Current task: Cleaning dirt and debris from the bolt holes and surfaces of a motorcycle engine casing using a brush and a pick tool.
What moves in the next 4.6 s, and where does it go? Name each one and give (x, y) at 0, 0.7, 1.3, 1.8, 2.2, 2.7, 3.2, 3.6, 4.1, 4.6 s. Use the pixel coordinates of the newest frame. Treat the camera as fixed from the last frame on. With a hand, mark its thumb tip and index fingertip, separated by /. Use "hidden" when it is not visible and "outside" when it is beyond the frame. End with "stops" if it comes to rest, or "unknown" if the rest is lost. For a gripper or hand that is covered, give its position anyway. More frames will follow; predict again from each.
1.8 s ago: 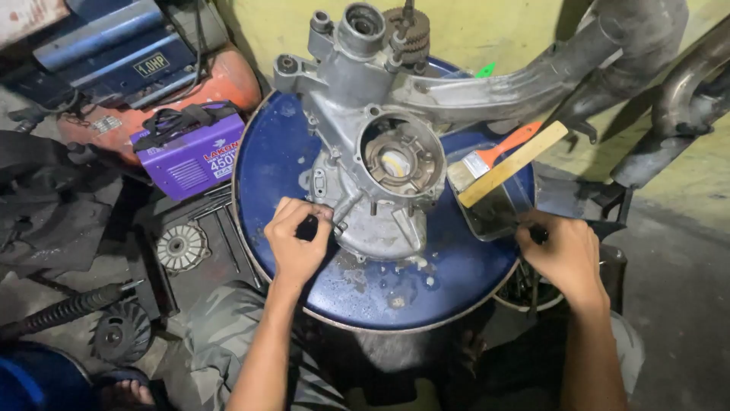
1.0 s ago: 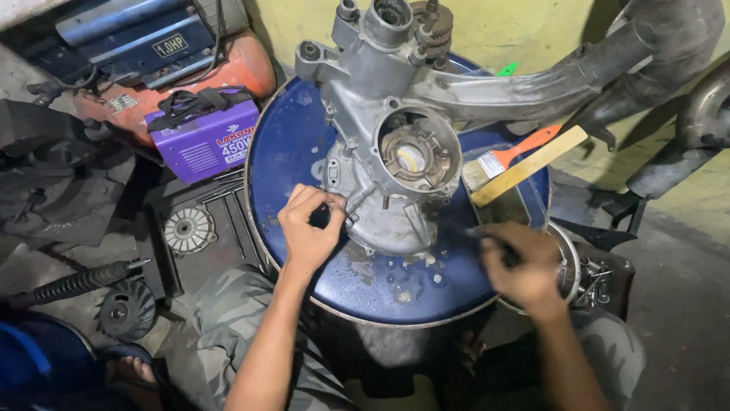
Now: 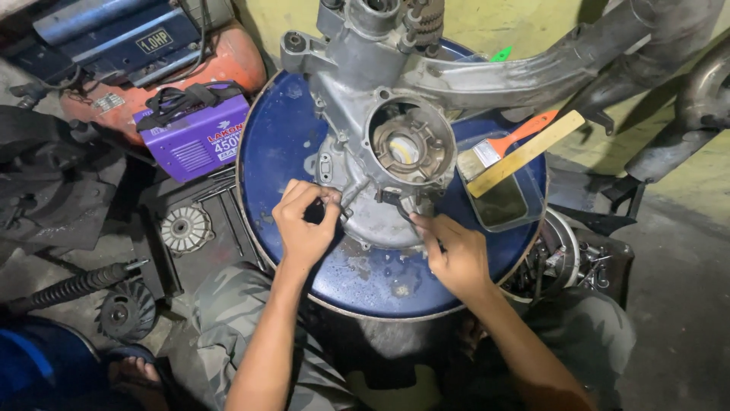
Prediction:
small black wire brush: (409, 217) (402, 213) (406, 210) (419, 211) (415, 213) (393, 209) (407, 213) (406, 212) (417, 218) (404, 210)
left hand: (334, 194)/(334, 202) (336, 196)/(337, 202) (339, 194)/(339, 201) (341, 197)/(343, 195) (345, 198)/(346, 196) stops
right hand: (422, 225)/(410, 224) (412, 219)/(402, 221) (421, 218)/(412, 220) (436, 217)/(424, 223) (434, 223)/(424, 225) (410, 219)/(398, 216) (422, 222)/(421, 221) (422, 221)/(411, 219) (438, 234)/(420, 224) (421, 241)/(402, 214)

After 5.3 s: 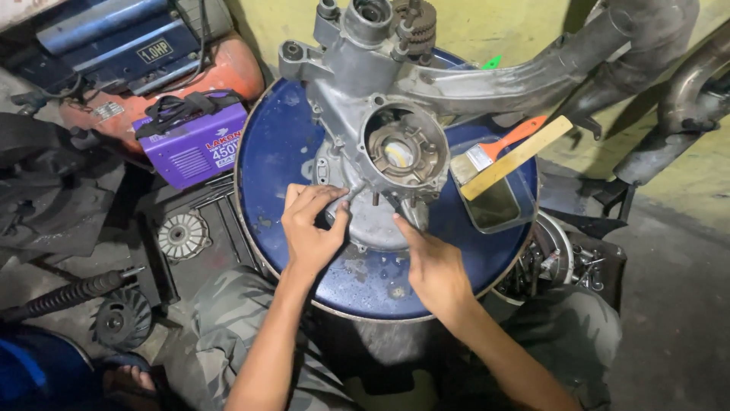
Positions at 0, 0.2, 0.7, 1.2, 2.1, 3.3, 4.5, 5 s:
small black wire brush: (399, 212) (403, 210) (401, 211) (417, 224) (391, 221) stops
right hand: (416, 244)/(391, 216) (427, 244)/(402, 213) (418, 241)/(392, 214) (434, 252)/(416, 225) (393, 237)/(393, 222) (403, 238)/(395, 220) (387, 237)/(390, 216) (389, 233)/(389, 215)

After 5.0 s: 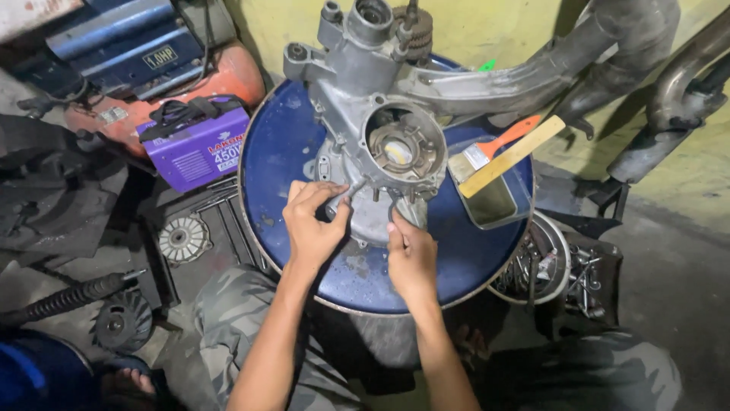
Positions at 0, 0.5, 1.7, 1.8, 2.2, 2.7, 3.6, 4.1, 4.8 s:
small black wire brush: (391, 212) (394, 214) (395, 219) (400, 217) (403, 226) (404, 219) (410, 202) (402, 201) (392, 197)
left hand: (345, 198)/(346, 194) (345, 199)/(347, 195) (344, 199)/(346, 193) (345, 198)/(347, 193) (346, 199)/(348, 193) (346, 200)/(348, 194) (377, 198)/(373, 202) (372, 201)/(368, 207) (380, 199)/(373, 202)
right hand: (391, 230)/(390, 212) (396, 229)/(394, 212) (400, 239)/(393, 226) (406, 234)/(401, 220) (402, 246)/(406, 228) (410, 239)/(404, 220) (429, 220)/(413, 214) (417, 212)/(410, 216) (408, 216)/(394, 209)

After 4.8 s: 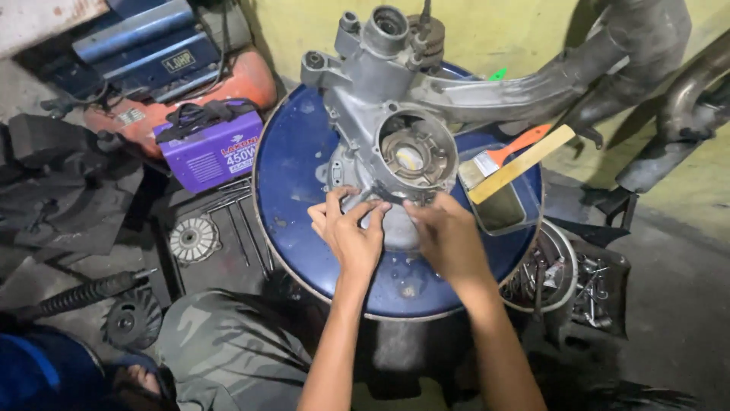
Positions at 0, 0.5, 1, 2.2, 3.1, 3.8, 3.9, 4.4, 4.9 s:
small black wire brush: (401, 202) (405, 209) (401, 205) (418, 227) (407, 217) (407, 213) (405, 215) (515, 218) (505, 229)
left hand: (389, 204)/(382, 207) (386, 207)/(377, 199) (382, 202)/(380, 206) (383, 203)/(383, 201) (385, 204)/(386, 202) (383, 203)/(384, 202) (383, 205)/(382, 204) (368, 210)/(366, 188) (361, 199)/(349, 193)
right hand: (417, 221)/(403, 214) (423, 226)/(406, 221) (416, 220)/(400, 214) (430, 242)/(420, 235) (418, 229)/(407, 217) (418, 223)/(407, 216) (418, 224)/(404, 217) (533, 238)/(524, 222) (506, 240)/(504, 228)

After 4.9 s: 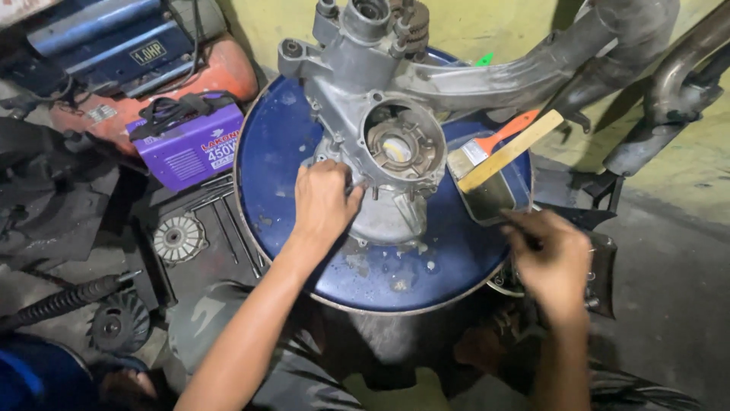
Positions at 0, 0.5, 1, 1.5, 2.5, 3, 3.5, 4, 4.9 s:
small black wire brush: (505, 221) (391, 222) (398, 216) (393, 209) (402, 205) (422, 206) (404, 207) (411, 209) (401, 208)
left hand: (358, 191)/(345, 185) (358, 212)/(359, 201) (372, 226)/(371, 189) (371, 220)/(360, 204) (365, 231)/(370, 199) (360, 235)/(367, 201) (363, 237)/(367, 205) (362, 239)/(367, 206) (371, 241)/(373, 205)
right hand: (506, 232)/(504, 220) (403, 236)/(390, 225) (410, 232)/(397, 224) (413, 224)/(387, 212) (416, 218)/(401, 213) (439, 222)/(427, 225) (420, 226)/(403, 224) (426, 228)/(417, 228) (415, 223)/(401, 218)

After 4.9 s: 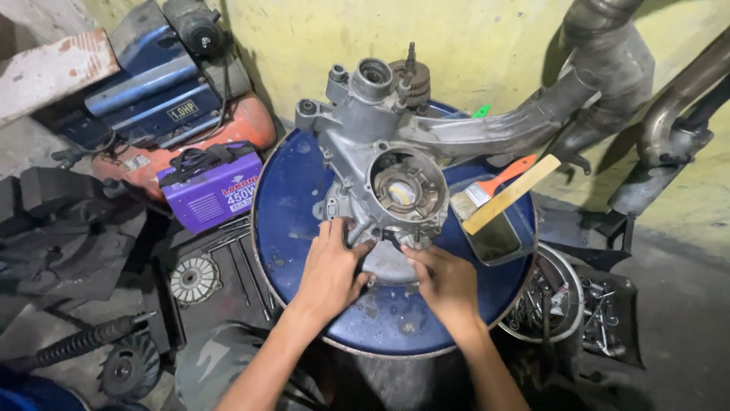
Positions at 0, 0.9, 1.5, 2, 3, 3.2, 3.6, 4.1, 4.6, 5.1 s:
small black wire brush: (399, 245) (399, 241) (415, 246) (403, 242) (419, 245) (409, 262) (394, 245) (390, 256) (412, 279) (501, 257)
left hand: (372, 278)/(373, 243) (370, 277)/(373, 246) (369, 276)/(372, 245) (368, 274)/(371, 241) (355, 263)/(358, 248) (355, 262)/(356, 246) (353, 264)/(352, 237) (351, 264)/(352, 236) (381, 266)/(372, 216) (387, 281)/(369, 229)
right hand: (413, 259)/(400, 255) (409, 252)/(400, 251) (429, 262)/(418, 260) (415, 253)/(402, 249) (434, 261)/(421, 255) (419, 273)/(408, 269) (406, 262)/(398, 257) (397, 267)/(387, 257) (420, 293)/(413, 277) (498, 270)/(505, 248)

